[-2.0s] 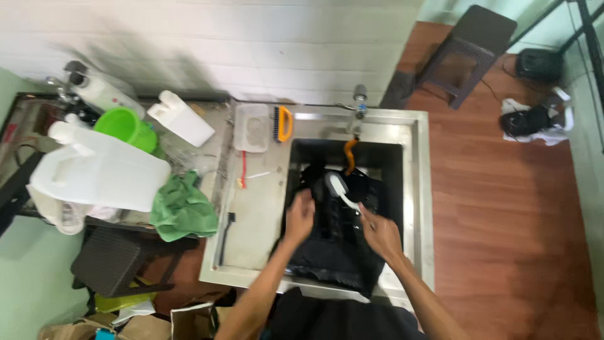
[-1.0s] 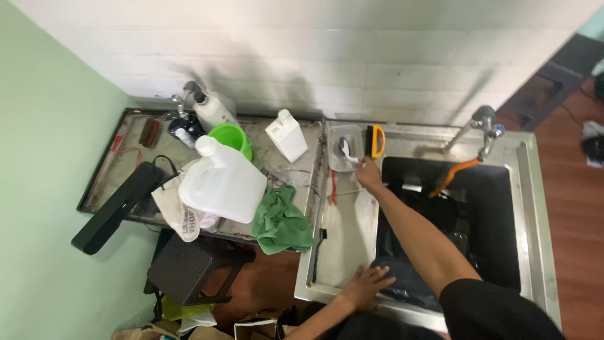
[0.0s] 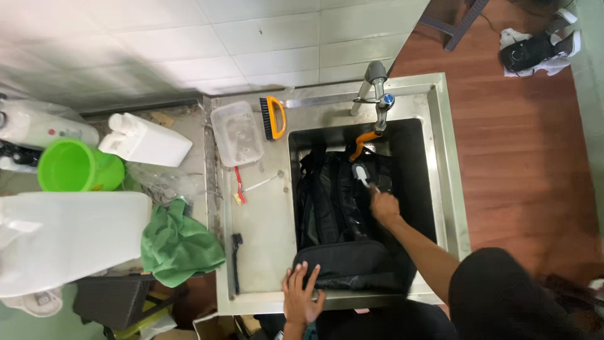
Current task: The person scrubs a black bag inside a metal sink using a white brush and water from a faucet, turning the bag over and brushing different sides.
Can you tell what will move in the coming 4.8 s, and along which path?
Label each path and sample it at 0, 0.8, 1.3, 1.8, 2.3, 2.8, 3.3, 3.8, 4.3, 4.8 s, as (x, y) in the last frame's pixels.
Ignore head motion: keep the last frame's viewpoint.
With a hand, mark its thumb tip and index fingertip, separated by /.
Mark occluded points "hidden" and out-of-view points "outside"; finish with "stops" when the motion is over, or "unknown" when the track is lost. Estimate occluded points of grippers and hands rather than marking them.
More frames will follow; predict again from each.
white scrub brush: (364, 179) (389, 224) (380, 190) (386, 178) (390, 214) (391, 178) (387, 167) (376, 169) (395, 164) (397, 241)
right hand: (376, 203)/(374, 190) (405, 235)/(405, 236) (391, 205)/(388, 202) (402, 200)/(391, 183) (399, 225)/(394, 219) (397, 194)/(397, 187) (392, 188)/(392, 178) (377, 190)/(379, 179) (400, 180)/(400, 176) (411, 240)/(408, 249)

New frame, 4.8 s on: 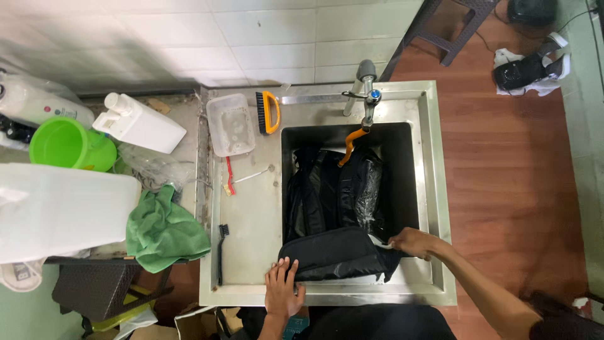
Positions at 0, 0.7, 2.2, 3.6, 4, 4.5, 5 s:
white scrub brush: (380, 243) (364, 215) (316, 184) (317, 207) (325, 192) (323, 197) (325, 155)
right hand: (394, 242)/(391, 251) (367, 225)/(367, 229) (323, 196)/(321, 194) (325, 210)/(319, 206) (337, 199)/(336, 200) (332, 206)/(329, 208) (332, 170)/(337, 170)

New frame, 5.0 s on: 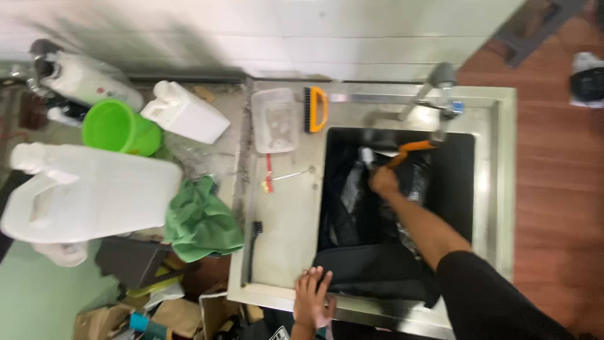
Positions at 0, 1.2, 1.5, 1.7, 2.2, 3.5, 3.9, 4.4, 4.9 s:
white scrub brush: (368, 159) (365, 173) (362, 186) (363, 232) (358, 172) (365, 163) (360, 222) (369, 208) (406, 226)
right hand: (375, 175)/(380, 176) (383, 195)/(374, 179) (368, 198)/(365, 207) (381, 243)/(372, 235) (364, 183)/(358, 192) (371, 174)/(370, 174) (375, 230)/(370, 229) (383, 223)/(377, 214) (410, 234)/(411, 246)

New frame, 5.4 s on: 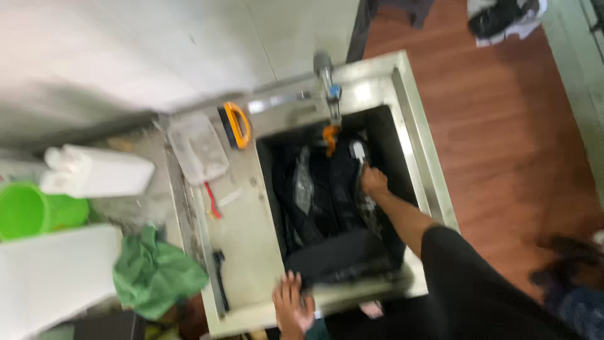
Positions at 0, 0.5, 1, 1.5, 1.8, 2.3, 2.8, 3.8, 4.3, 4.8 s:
white scrub brush: (360, 156) (381, 234) (398, 226) (416, 217) (415, 196) (455, 226) (436, 213) (434, 204) stops
orange faucet hose: (330, 138) (330, 138) (330, 138) (330, 138) (332, 131) (334, 163) (339, 171) (318, 170) (320, 165) (316, 163)
left hand: (308, 293)/(298, 274) (304, 291)/(298, 275) (323, 113)/(274, 82) (327, 129)/(320, 95) (344, 127)/(340, 124) (360, 192)/(356, 189) (365, 197)/(360, 195) (353, 177)/(349, 182) (352, 179)/(344, 188) (343, 180)/(338, 187)
right hand: (366, 175)/(365, 163) (393, 234)/(392, 235) (403, 251)/(401, 234) (419, 247)/(417, 226) (424, 228)/(420, 208) (461, 259)/(459, 239) (445, 242)/(440, 225) (440, 232)/(436, 213) (436, 231)/(431, 213) (436, 231)/(431, 212)

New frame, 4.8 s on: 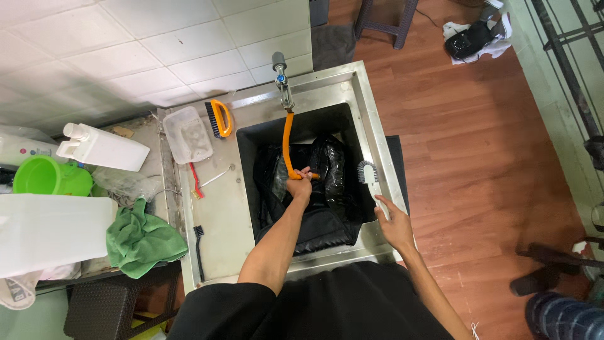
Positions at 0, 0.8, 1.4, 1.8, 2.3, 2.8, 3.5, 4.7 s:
white scrub brush: (373, 186) (365, 194) (365, 193) (366, 194) (366, 193) (365, 195) stops
orange faucet hose: (287, 157) (270, 158) (275, 149) (268, 146) (265, 152) (268, 155) (282, 162) (284, 159)
left hand: (311, 173)/(305, 178) (277, 194)/(275, 193) (271, 186)/(273, 190) (271, 176)/(271, 183) (271, 170)/(272, 175) (282, 171)/(280, 172) (306, 184)/(300, 186) (296, 189)/(298, 194)
right hand: (377, 209)/(374, 194) (372, 214)/(367, 201) (372, 213)/(368, 201) (373, 212)/(369, 201) (372, 213)/(368, 201) (372, 214)/(367, 203) stops

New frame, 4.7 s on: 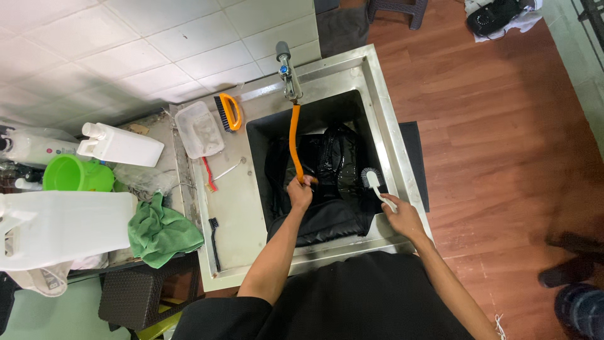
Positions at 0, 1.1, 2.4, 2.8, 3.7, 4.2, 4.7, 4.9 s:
white scrub brush: (377, 188) (352, 213) (376, 213) (370, 212) (364, 209) stops
orange faucet hose: (293, 149) (289, 160) (296, 160) (281, 147) (270, 139) (269, 140) (270, 150) (273, 155)
left hand: (306, 179)/(308, 184) (310, 191)/(308, 191) (315, 184)/(315, 189) (287, 184)/(288, 188) (261, 169)/(256, 176) (256, 166)/(255, 171) (282, 181)/(278, 183) (290, 177)/(287, 184)
right hand: (383, 205)/(379, 195) (362, 226)/(354, 217) (386, 233)/(381, 221) (380, 231)/(376, 220) (375, 226)/(370, 217) stops

